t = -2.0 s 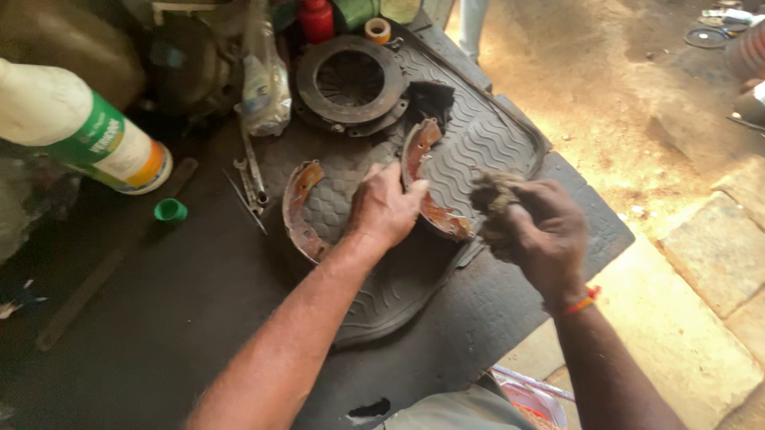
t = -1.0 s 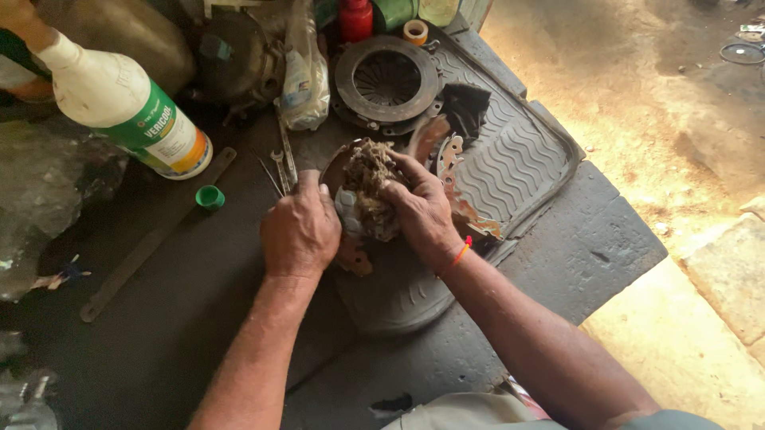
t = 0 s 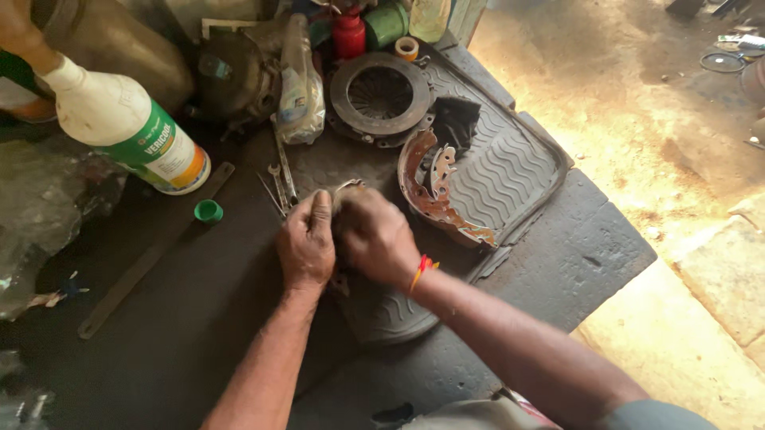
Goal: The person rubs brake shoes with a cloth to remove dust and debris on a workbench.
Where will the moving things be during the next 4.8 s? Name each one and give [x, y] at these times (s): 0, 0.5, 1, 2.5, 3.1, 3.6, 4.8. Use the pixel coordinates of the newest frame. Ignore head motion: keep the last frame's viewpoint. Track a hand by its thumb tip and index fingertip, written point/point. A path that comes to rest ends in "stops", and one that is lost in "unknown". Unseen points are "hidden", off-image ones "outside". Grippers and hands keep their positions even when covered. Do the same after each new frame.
dirty grey cotton rag: [343, 221] [336, 235] [344, 256] [338, 248] [374, 262] [365, 234] [361, 222]
plain curved rusty brake shoe: [335, 215] [333, 215] [340, 222] [336, 214] [322, 229] [319, 245] [331, 251]
left hand: [322, 192]/[324, 190] [316, 188]/[331, 219] [322, 192]/[330, 219] [327, 204]/[323, 196] [309, 197]/[310, 187] [323, 199]/[339, 218] [332, 208]/[340, 228]
right hand: [343, 226]/[338, 200] [343, 253]/[335, 238] [357, 275]/[346, 261] [354, 251]/[332, 234] [402, 278]/[391, 280] [388, 247]/[364, 232] [364, 236]/[363, 216]

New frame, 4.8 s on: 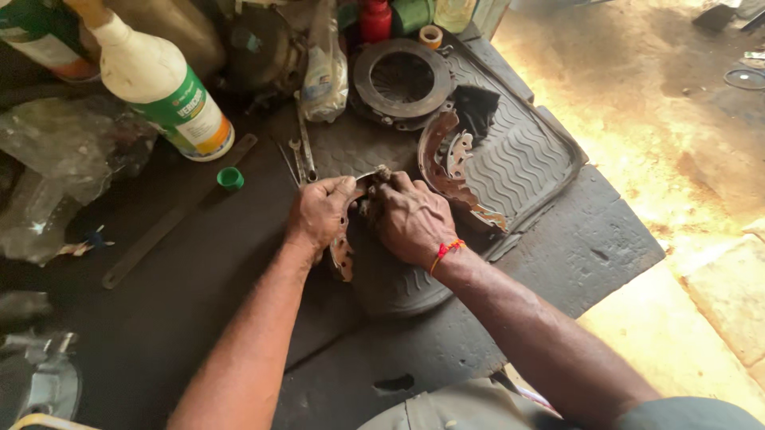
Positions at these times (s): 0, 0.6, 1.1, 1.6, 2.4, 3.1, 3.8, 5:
dirty grey cotton rag: [374, 197] [434, 231] [399, 255] [368, 151] [383, 242] [374, 121] [401, 97] [440, 102]
plain curved rusty brake shoe: [343, 225] [342, 213] [328, 215] [362, 222] [358, 199] [372, 186] [379, 203] [374, 181]
left hand: [347, 183]/[353, 204] [353, 177]/[347, 174] [302, 175]/[322, 173] [353, 188]/[373, 194] [346, 187]/[364, 184] [360, 189]/[373, 195] [372, 184]/[383, 179] [391, 191]/[374, 166]
right hand: [376, 210]/[377, 191] [443, 230]/[429, 211] [415, 259]/[399, 245] [379, 167]/[372, 137] [396, 265]/[378, 239] [390, 137]/[381, 119] [421, 123]/[403, 122] [431, 108]/[429, 91]

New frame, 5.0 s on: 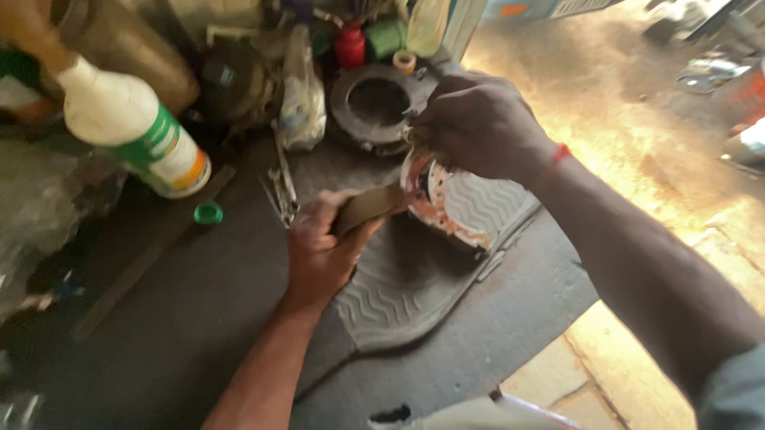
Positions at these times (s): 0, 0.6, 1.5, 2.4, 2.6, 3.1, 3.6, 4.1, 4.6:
dirty grey cotton rag: [422, 129] [391, 214] [414, 164] [347, 178] [346, 197] [413, 196] [405, 177] [366, 204] [398, 155]
plain curved rusty brake shoe: [361, 209] [351, 221] [350, 204] [365, 225] [339, 212] [375, 188] [375, 192] [357, 206] [378, 204]
left hand: [379, 218]/[360, 194] [366, 206]/[363, 189] [331, 179]/[355, 173] [303, 191]/[355, 178] [298, 189]/[352, 174] [354, 209]/[352, 209] [353, 165]/[347, 129] [360, 168]/[355, 199] [364, 170]/[351, 202]
right hand: [414, 135]/[410, 118] [419, 205]/[400, 212] [435, 166]/[424, 150] [361, 197]/[348, 181] [357, 250]/[337, 235] [427, 234]/[418, 199] [419, 206]/[412, 195] [408, 223]/[393, 218] [392, 189]/[382, 178]

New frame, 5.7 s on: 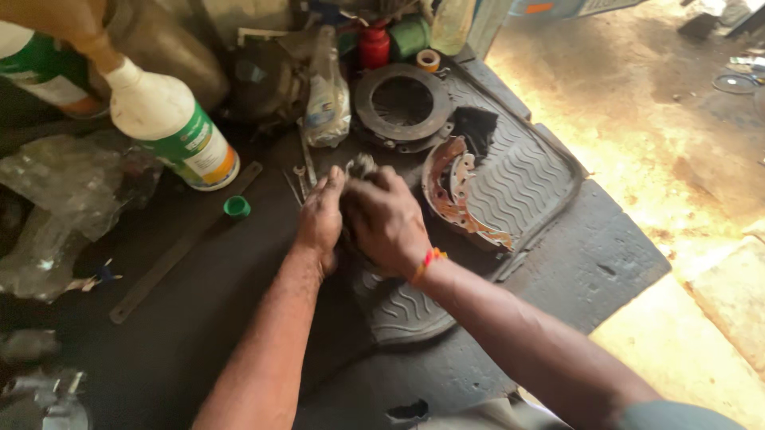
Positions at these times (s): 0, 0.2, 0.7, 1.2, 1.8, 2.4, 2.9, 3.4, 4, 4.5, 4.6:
dirty grey cotton rag: [357, 185] [347, 225] [351, 213] [361, 223] [376, 225] [398, 242] [422, 191] [356, 202] [388, 241] [372, 205] [374, 219]
plain curved rusty brake shoe: [344, 217] [338, 209] [346, 195] [345, 207] [345, 217] [352, 215] [351, 217] [347, 226] [374, 205] [357, 182] [361, 187]
left hand: [332, 167]/[350, 165] [319, 177]/[341, 178] [329, 158]/[353, 156] [321, 159]/[350, 157] [322, 157]/[347, 162] [332, 161]/[355, 165] [336, 175]/[359, 177] [329, 179]/[347, 184] [370, 174]/[375, 176] [345, 152]/[354, 146] [348, 160]/[358, 149]
right hand: [350, 208]/[340, 182] [374, 274]/[349, 255] [354, 238]/[333, 229] [379, 240]/[365, 229] [396, 257]/[388, 233] [415, 270]/[403, 246] [432, 173]/[422, 176] [364, 197]/[361, 188] [394, 241]/[390, 232] [377, 197]/[376, 184] [371, 221]/[372, 215]

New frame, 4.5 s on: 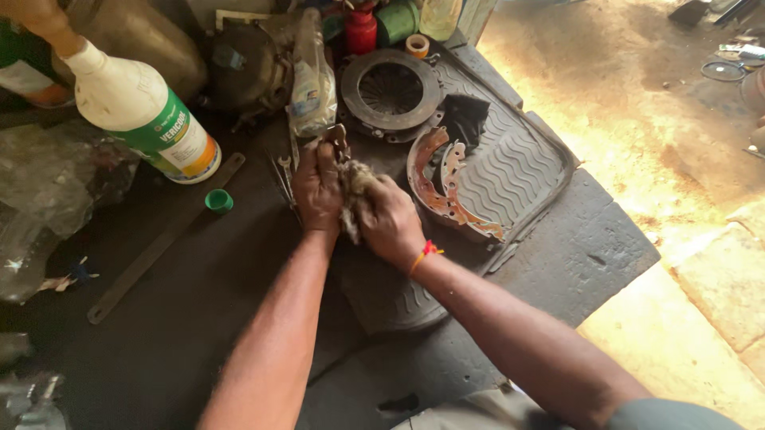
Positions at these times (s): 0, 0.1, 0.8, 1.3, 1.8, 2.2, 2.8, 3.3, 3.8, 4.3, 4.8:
dirty grey cotton rag: [355, 197] [358, 212] [378, 232] [421, 172] [354, 229] [359, 164] [412, 171] [350, 214] [373, 131] [358, 170] [354, 223]
plain curved rusty brake shoe: [339, 173] [344, 179] [339, 203] [342, 201] [330, 194] [331, 200] [334, 198] [349, 178] [361, 207] [368, 219] [349, 187]
left hand: [326, 142]/[336, 136] [329, 150]/[339, 138] [321, 149]/[328, 138] [325, 155]/[329, 127] [311, 159]/[316, 136] [305, 154]/[310, 129] [309, 150]/[315, 130] [332, 161]/[349, 149] [342, 158]/[353, 161] [344, 158]/[353, 148] [334, 156]/[343, 144]
right hand: [360, 189]/[359, 176] [355, 214]/[356, 207] [389, 239]/[416, 232] [435, 160]/[428, 142] [375, 242]/[374, 229] [351, 175]/[345, 155] [408, 180]/[402, 152] [366, 240]/[345, 219] [382, 150]/[380, 123] [360, 182]/[361, 160] [373, 234]/[354, 204]

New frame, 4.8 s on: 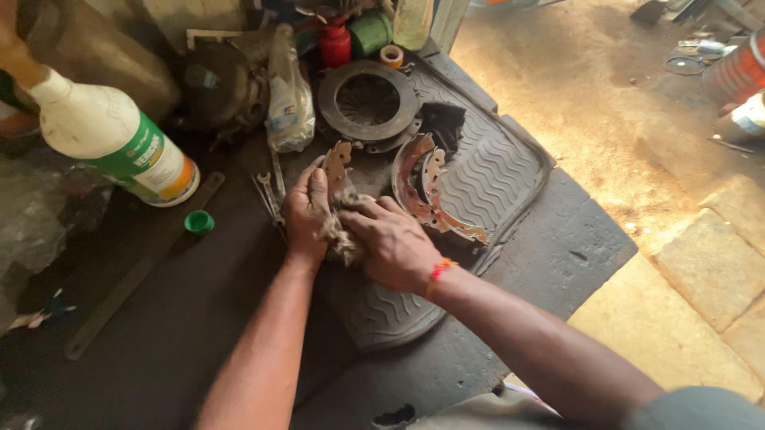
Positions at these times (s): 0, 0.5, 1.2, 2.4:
dirty grey cotton rag: [343, 233] [357, 223] [333, 177] [343, 238]
plain curved rusty brake shoe: [337, 197] [342, 185] [336, 229] [331, 183]
left hand: [321, 167]/[329, 155] [326, 169]/[336, 159] [316, 172]/[313, 157] [312, 164]/[326, 163]
right hand: [363, 242]/[342, 214] [364, 241]/[345, 210] [342, 186]/[336, 154] [350, 260]/[346, 216]

